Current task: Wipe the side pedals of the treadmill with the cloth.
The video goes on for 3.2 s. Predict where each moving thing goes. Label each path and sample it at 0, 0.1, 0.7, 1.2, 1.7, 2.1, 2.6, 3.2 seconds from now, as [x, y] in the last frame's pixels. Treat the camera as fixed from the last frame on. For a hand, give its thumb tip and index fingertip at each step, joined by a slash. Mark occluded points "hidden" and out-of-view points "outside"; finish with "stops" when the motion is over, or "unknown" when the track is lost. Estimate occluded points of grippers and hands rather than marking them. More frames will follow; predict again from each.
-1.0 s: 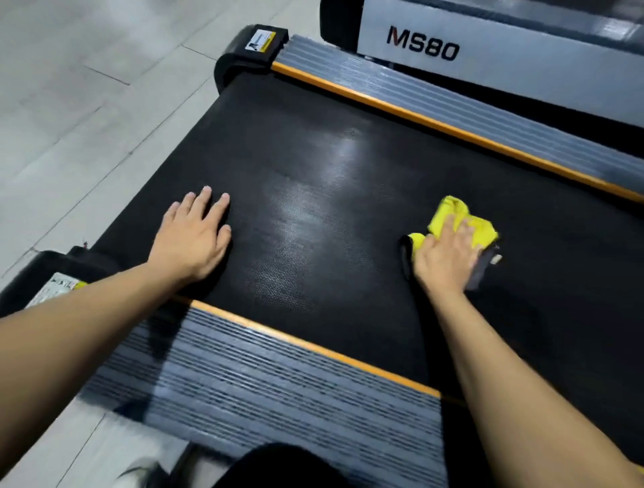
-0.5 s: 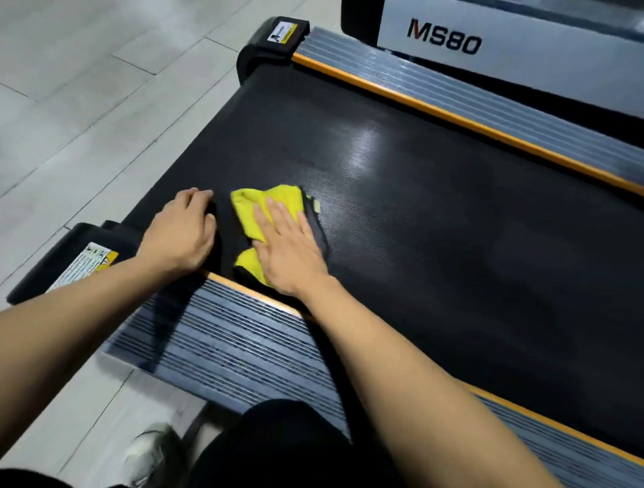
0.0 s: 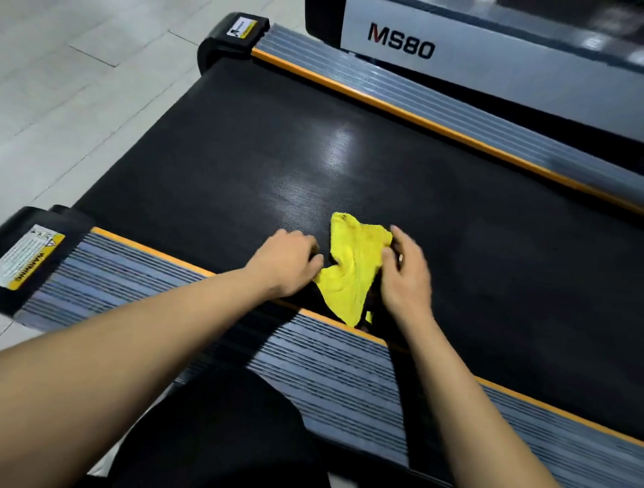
yellow cleaning cloth: [352, 266] [357, 266] [353, 263] [337, 251] [339, 252] [296, 170] [132, 320] [147, 316]
left hand: [320, 255]/[311, 256] [334, 250]/[329, 258] [360, 225]/[351, 224] [334, 204]/[323, 204] [349, 204]/[343, 210] [277, 139]/[283, 124] [92, 292]/[98, 290] [115, 283]/[89, 273]
right hand: [386, 249]/[392, 228] [411, 253]/[421, 241] [373, 236]/[386, 259] [350, 264]/[355, 284] [370, 208]/[391, 185] [316, 189]/[320, 165] [148, 306]/[166, 298] [174, 298]/[169, 269]

